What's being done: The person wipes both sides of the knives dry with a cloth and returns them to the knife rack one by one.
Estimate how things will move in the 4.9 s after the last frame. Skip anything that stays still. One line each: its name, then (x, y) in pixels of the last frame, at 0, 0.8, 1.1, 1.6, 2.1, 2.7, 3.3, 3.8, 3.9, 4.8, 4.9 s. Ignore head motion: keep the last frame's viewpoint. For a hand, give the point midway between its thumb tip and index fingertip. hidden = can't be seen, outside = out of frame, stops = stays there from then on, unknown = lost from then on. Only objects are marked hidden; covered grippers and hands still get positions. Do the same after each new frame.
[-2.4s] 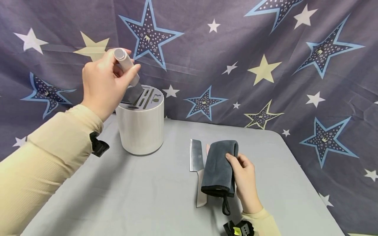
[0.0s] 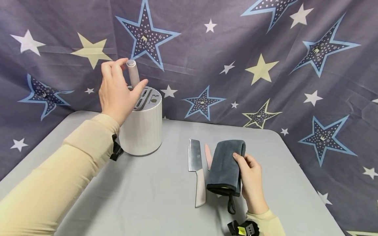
rectangular cleaver with a white handle: (196, 164) (196, 164) (196, 164) (198, 162) (197, 163) (193, 161) (184, 156) (180, 155) (181, 155) (183, 164) (184, 164)
left hand: (133, 70) (178, 121) (190, 139) (196, 167) (197, 185) (192, 183) (176, 176) (165, 175) (163, 175) (156, 183) (157, 183)
right hand: (229, 153) (233, 152) (234, 152) (234, 153) (234, 153) (234, 153) (230, 154) (229, 154) (229, 153) (224, 148) (224, 148)

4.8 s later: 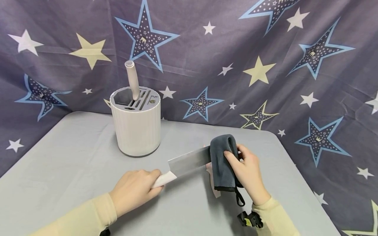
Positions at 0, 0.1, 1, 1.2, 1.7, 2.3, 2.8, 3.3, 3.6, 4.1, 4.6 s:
folded blue-gray cloth: (224, 162) (224, 162) (220, 161) (220, 161) (219, 162) (214, 162) (211, 161) (206, 162) (203, 164) (198, 166) (193, 168)
right hand: (222, 149) (222, 148) (220, 142) (221, 142) (218, 144) (211, 148) (206, 152) (201, 154) (197, 155) (193, 158) (187, 161)

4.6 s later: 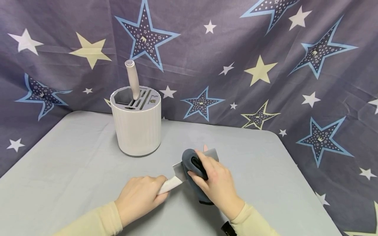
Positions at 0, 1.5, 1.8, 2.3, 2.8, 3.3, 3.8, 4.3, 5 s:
rectangular cleaver with a white handle: (181, 172) (177, 181) (176, 182) (178, 179) (182, 173) (183, 172) (185, 172) (185, 172) (188, 170)
folded blue-gray cloth: (194, 168) (184, 171) (183, 171) (185, 170) (189, 167) (191, 166) (194, 165) (197, 164) (200, 163)
right hand: (188, 161) (181, 169) (180, 171) (182, 167) (186, 165) (189, 163) (192, 162) (194, 161) (198, 158)

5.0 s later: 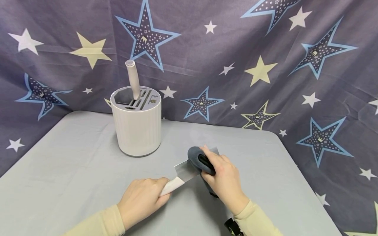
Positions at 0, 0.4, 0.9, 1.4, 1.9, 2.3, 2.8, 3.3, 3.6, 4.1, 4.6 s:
folded blue-gray cloth: (201, 163) (203, 163) (205, 161) (208, 161) (212, 159) (215, 159) (219, 157) (218, 157) (215, 157) (212, 158) (208, 159)
right hand: (198, 159) (200, 157) (202, 156) (205, 155) (209, 154) (213, 153) (217, 151) (215, 151) (213, 151) (209, 152) (205, 153)

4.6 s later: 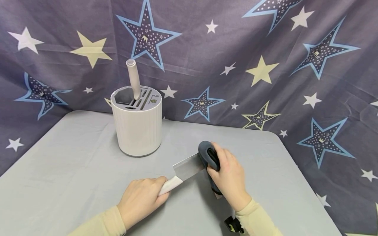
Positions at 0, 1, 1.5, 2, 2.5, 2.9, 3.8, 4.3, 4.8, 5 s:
rectangular cleaver with a white handle: (187, 168) (186, 169) (184, 170) (179, 173) (176, 181) (175, 182) (182, 155) (181, 152) stops
folded blue-gray cloth: (209, 159) (201, 163) (195, 165) (189, 168) (184, 171) (184, 172) (206, 164) (219, 159) (215, 155) (212, 154)
left hand: (162, 187) (162, 188) (162, 188) (162, 189) (162, 190) (163, 189) (162, 178) (160, 177) (163, 178) (165, 178)
right hand: (206, 154) (197, 158) (191, 162) (185, 165) (179, 170) (180, 170) (206, 153) (222, 147) (216, 143) (212, 142)

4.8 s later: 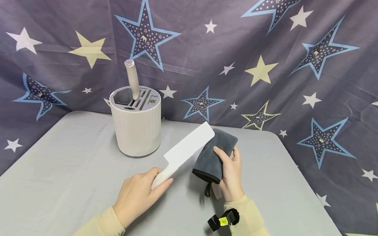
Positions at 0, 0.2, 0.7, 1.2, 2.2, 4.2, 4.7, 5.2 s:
rectangular cleaver with a white handle: (182, 151) (183, 152) (185, 153) (188, 155) (191, 153) (197, 156) (199, 160) (199, 160)
folded blue-gray cloth: (214, 155) (212, 154) (210, 154) (212, 155) (211, 157) hidden (193, 178) (196, 176)
left hand: (162, 178) (164, 178) (166, 178) (169, 179) (172, 179) (172, 184) (172, 187) (174, 186)
right hand: (216, 143) (211, 142) (211, 137) (220, 135) (218, 135) unknown

